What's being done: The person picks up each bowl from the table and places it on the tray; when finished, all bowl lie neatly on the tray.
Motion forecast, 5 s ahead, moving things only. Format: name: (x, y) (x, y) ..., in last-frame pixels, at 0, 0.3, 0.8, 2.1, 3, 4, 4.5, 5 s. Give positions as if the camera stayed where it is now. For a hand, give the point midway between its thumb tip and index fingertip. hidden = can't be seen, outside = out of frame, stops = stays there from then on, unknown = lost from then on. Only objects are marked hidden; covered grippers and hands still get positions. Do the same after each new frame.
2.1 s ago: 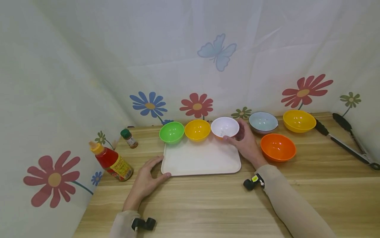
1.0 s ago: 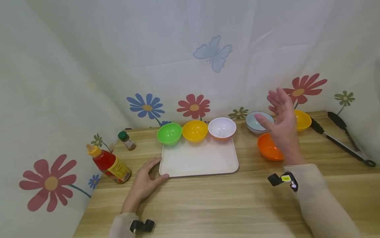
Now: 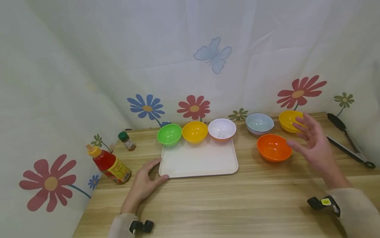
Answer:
orange plastic bowl: (274, 148) (274, 148) (274, 148) (275, 148) (276, 146) (255, 134) (238, 133) (229, 134)
right hand: (289, 127) (285, 132) (279, 137) (271, 145) (273, 144) (252, 132) (237, 132) (227, 133)

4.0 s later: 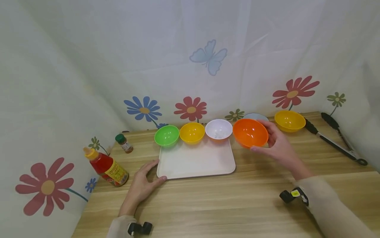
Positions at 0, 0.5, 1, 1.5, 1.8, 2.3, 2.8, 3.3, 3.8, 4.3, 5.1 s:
orange plastic bowl: (251, 134) (235, 133) (226, 134) (207, 136) (193, 139) (181, 144) (174, 148) (171, 155) (170, 158) (170, 160) (167, 160)
right hand: (248, 132) (234, 132) (224, 133) (206, 135) (193, 138) (181, 143) (174, 146) (172, 152) (170, 156) stops

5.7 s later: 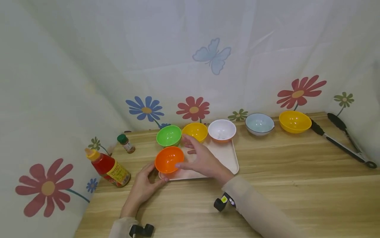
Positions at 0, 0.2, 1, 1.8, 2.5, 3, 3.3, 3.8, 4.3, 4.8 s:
right hand: (176, 148) (180, 141) (244, 104) (309, 94) (306, 105) (299, 114) (296, 117) (292, 120) stops

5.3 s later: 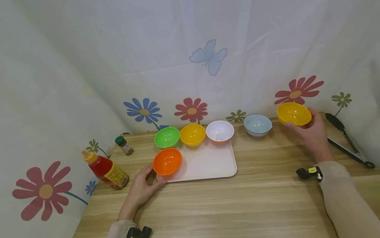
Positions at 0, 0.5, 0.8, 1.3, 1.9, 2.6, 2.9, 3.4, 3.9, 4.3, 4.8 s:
yellow plastic bowl: (294, 115) (287, 108) (277, 106) (253, 106) (226, 115) (205, 134) (201, 143) (198, 154) (197, 160) stops
right hand: (290, 114) (284, 107) (273, 106) (251, 107) (226, 116) (204, 133) (200, 142) (197, 152) (196, 157) stops

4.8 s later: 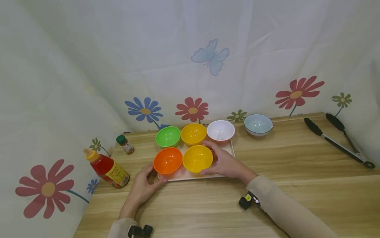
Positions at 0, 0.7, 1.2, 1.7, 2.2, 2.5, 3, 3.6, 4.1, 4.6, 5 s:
right hand: (197, 155) (202, 145) (223, 123) (242, 111) (260, 104) (263, 107) (261, 116) (259, 120) (256, 123) stops

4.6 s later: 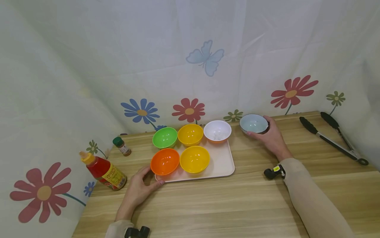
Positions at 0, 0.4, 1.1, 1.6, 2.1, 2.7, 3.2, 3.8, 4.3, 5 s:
light blue bowl: (254, 124) (253, 125) (250, 117) (244, 114) (234, 120) (226, 137) (225, 149) (224, 154) stops
right hand: (251, 124) (250, 124) (248, 117) (243, 115) (233, 120) (225, 136) (223, 148) (222, 153) stops

